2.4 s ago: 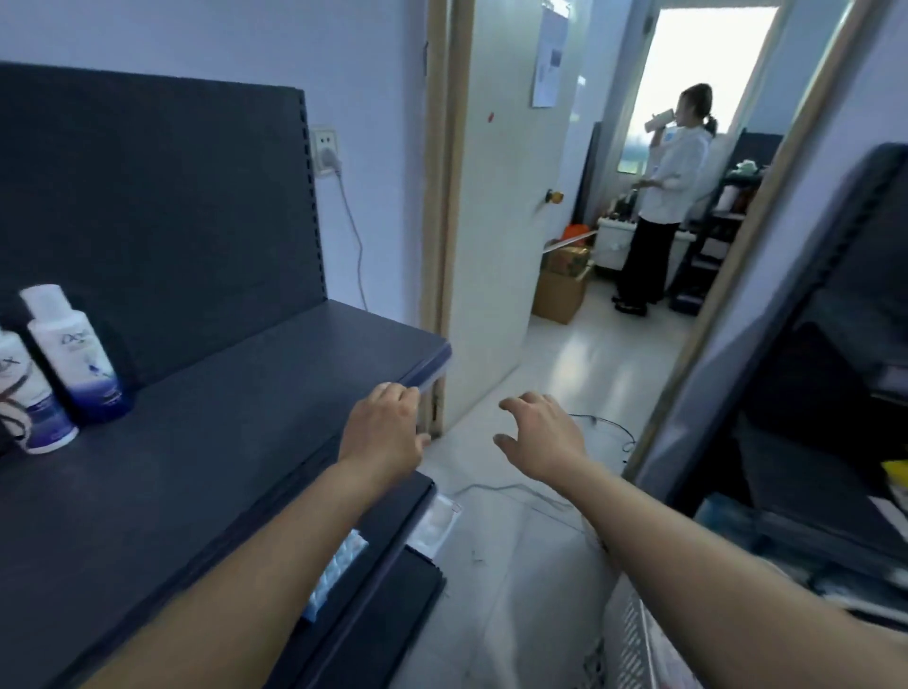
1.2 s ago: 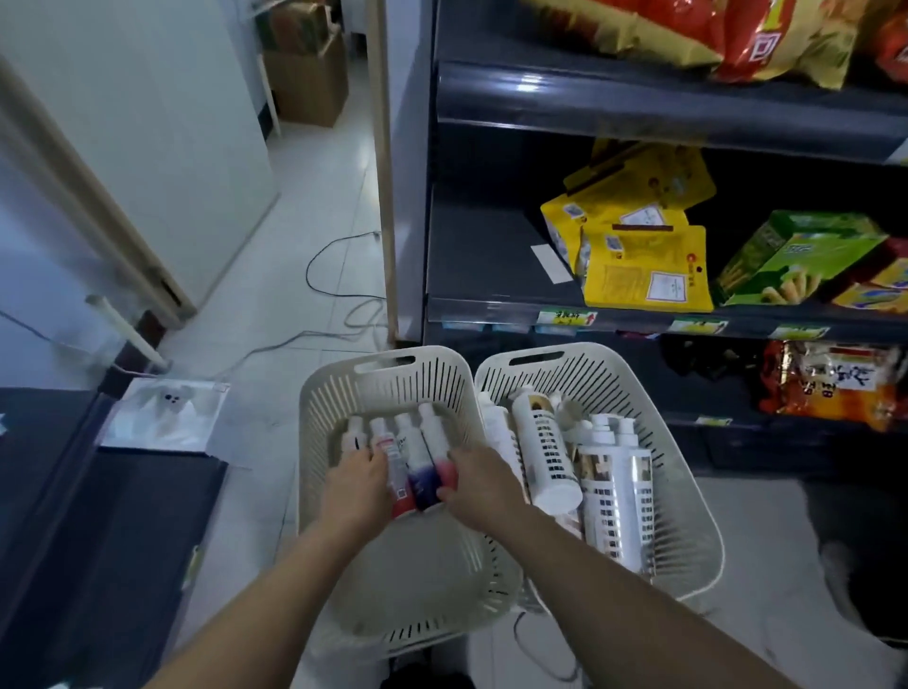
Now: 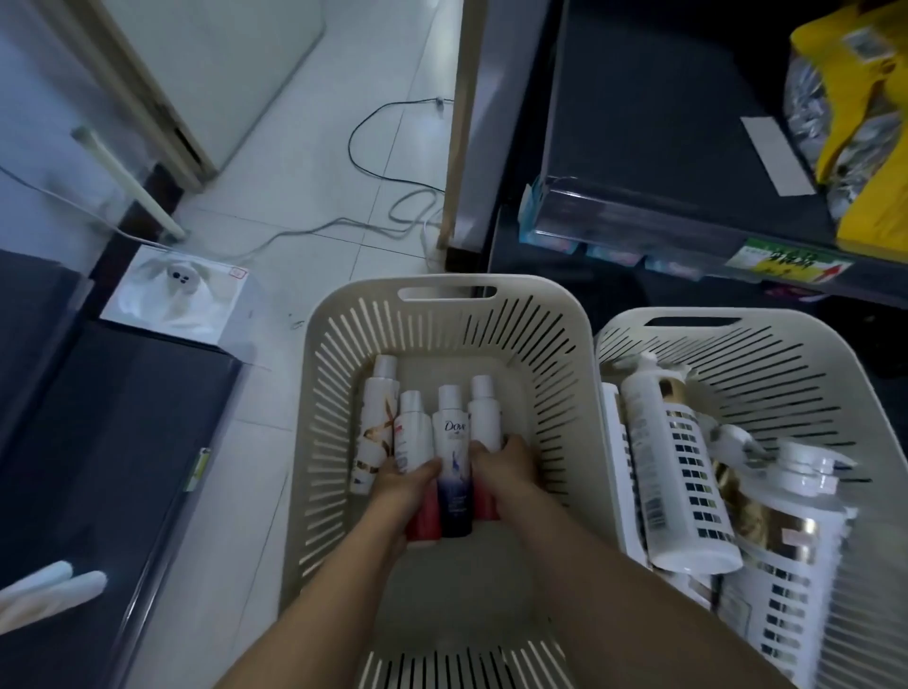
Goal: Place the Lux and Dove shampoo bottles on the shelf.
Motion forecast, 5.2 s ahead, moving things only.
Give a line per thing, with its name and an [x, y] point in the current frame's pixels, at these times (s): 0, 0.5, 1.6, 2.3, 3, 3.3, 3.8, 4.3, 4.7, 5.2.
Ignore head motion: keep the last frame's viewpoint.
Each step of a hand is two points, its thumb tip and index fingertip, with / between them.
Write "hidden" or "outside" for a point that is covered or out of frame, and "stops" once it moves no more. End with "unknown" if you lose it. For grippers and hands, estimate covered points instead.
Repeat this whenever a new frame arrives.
white and pink Dove bottle: [416, 466] [390, 515] hidden hidden hidden hidden hidden hidden hidden hidden
white and pink Dove bottle: [485, 445] [461, 471] hidden hidden hidden hidden hidden hidden hidden hidden
left hand: [441, 457]/[424, 452] [421, 516]/[414, 488] unknown
right hand: [469, 443]/[487, 446] [469, 465]/[445, 466] unknown

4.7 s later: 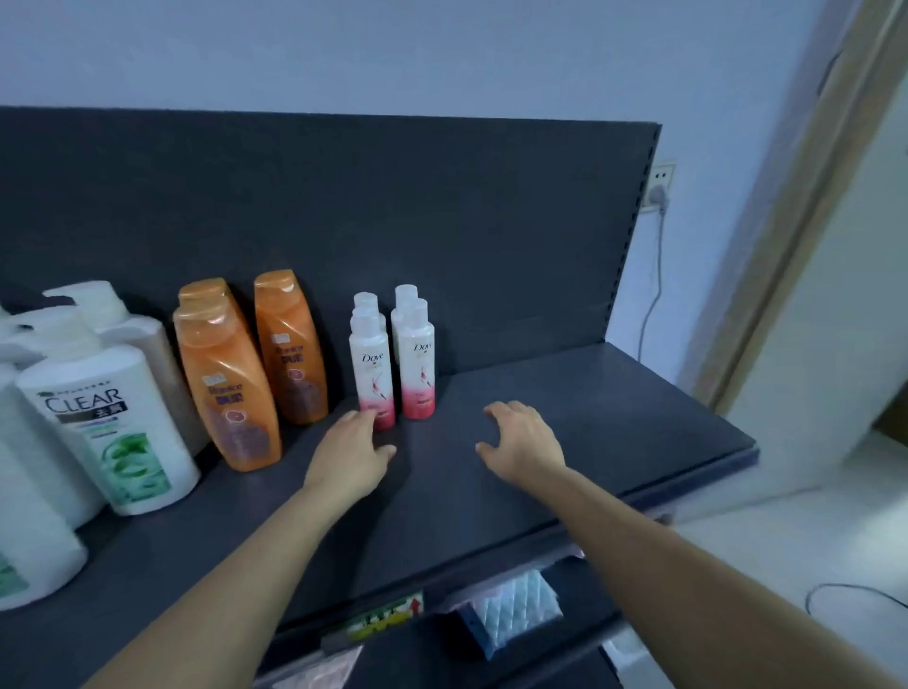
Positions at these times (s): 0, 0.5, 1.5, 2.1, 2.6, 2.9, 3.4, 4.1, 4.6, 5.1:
white Lux bottle: hidden hidden outside outside outside outside outside outside [413, 540] [374, 428]
white and blue Dove bottle: hidden hidden outside outside outside outside outside outside [513, 526] [448, 412]
left hand: [392, 442]/[374, 411] [561, 587]/[563, 528] outside outside outside outside outside outside [437, 545]/[419, 479] [389, 436]/[372, 394]
right hand: [479, 439]/[487, 404] [713, 675]/[724, 617] unknown

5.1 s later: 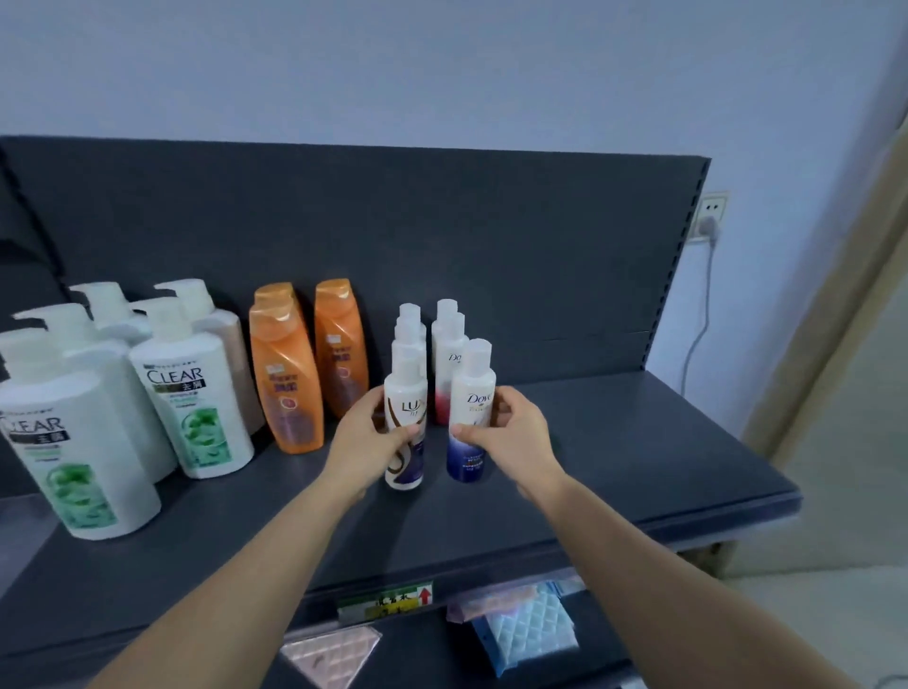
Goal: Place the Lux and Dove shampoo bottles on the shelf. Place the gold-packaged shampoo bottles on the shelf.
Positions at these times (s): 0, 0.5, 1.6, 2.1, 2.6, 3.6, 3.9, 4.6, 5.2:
white Lux bottle: [404, 419] [412, 399] [409, 392] stops
white and blue Dove bottle: [471, 412] [459, 396] [453, 389] stops
left hand: [417, 429]/[406, 390] [421, 409]/[405, 377] [408, 421]/[396, 405] [541, 527]/[525, 483] outside unknown
right hand: [454, 434]/[473, 406] [447, 416]/[460, 390] [464, 421]/[488, 383] [638, 578]/[658, 538] outside unknown

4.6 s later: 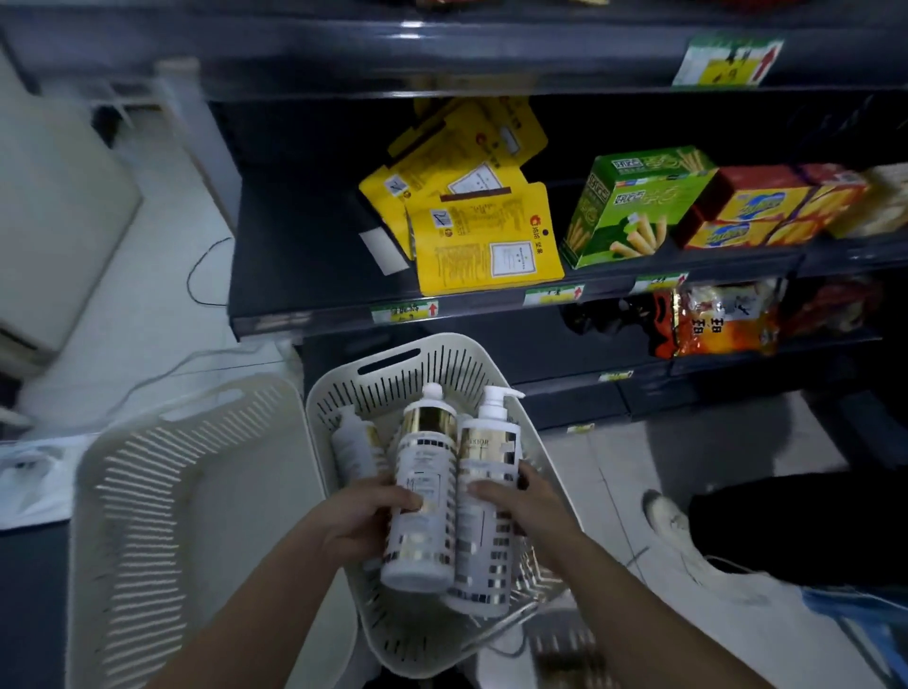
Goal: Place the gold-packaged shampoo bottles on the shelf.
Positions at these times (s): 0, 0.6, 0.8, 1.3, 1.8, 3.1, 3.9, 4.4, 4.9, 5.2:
white and gold pump bottle: [423, 492] outside outside hidden hidden hidden hidden hidden hidden hidden
white and gold pump bottle: [485, 504] [230, 591] outside outside hidden outside outside hidden hidden hidden
left hand: [430, 518]/[441, 487] outside/[137, 605] outside unknown
right hand: [472, 496]/[483, 476] [178, 625]/[196, 543] outside unknown

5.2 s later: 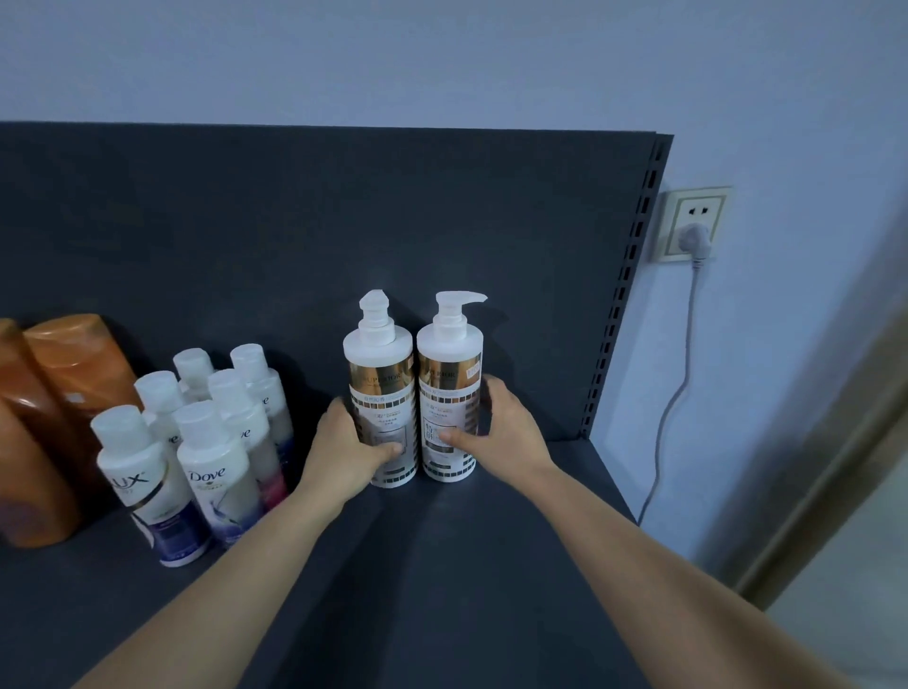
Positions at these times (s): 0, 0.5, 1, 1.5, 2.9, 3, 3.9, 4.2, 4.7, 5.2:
white and gold pump bottle: [382, 398] [388, 351] stops
white and gold pump bottle: [450, 395] [429, 394] stops
white and gold pump bottle: hidden hidden hidden hidden hidden hidden hidden hidden outside [350, 588]
left hand: [402, 450]/[373, 405] [415, 567]/[418, 507] outside unknown
right hand: [442, 433]/[474, 377] [517, 585]/[562, 533] outside unknown

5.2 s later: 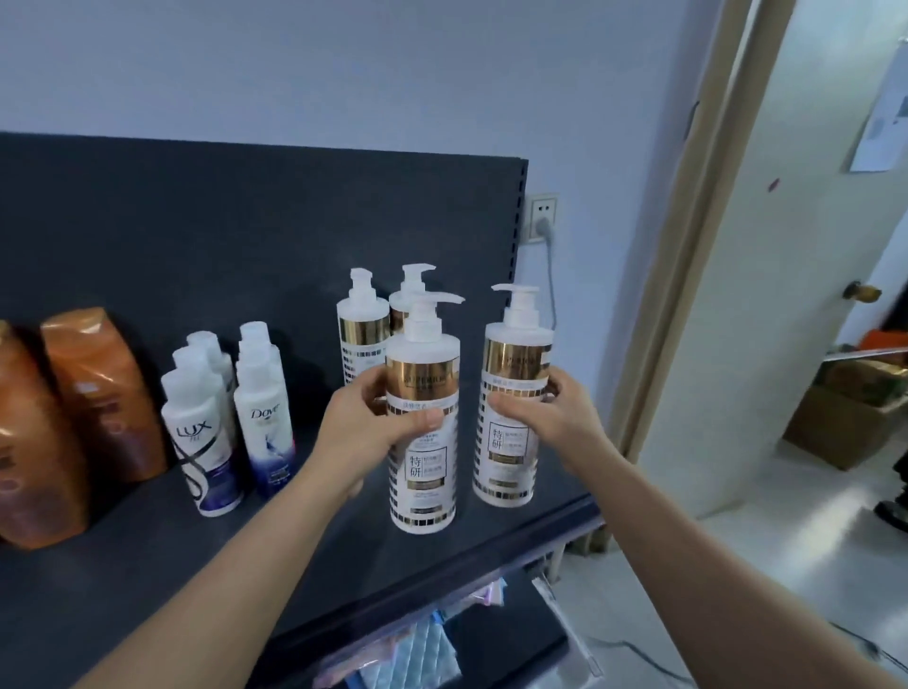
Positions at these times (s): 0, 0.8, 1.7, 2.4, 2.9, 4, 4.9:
white and gold pump bottle: [423, 423] [388, 390] [378, 381] [380, 378] [378, 374] hidden hidden
white and gold pump bottle: [511, 405] [471, 336] [463, 326] [463, 327] [453, 333] hidden hidden
left hand: [440, 421]/[418, 381] [399, 395]/[376, 354] [407, 393]/[365, 352] [396, 393]/[372, 345] [407, 469]/[373, 425] unknown
right hand: [489, 401]/[511, 380] [446, 353]/[467, 325] [443, 345]/[466, 319] [450, 353]/[466, 321] [529, 442]/[556, 407] unknown

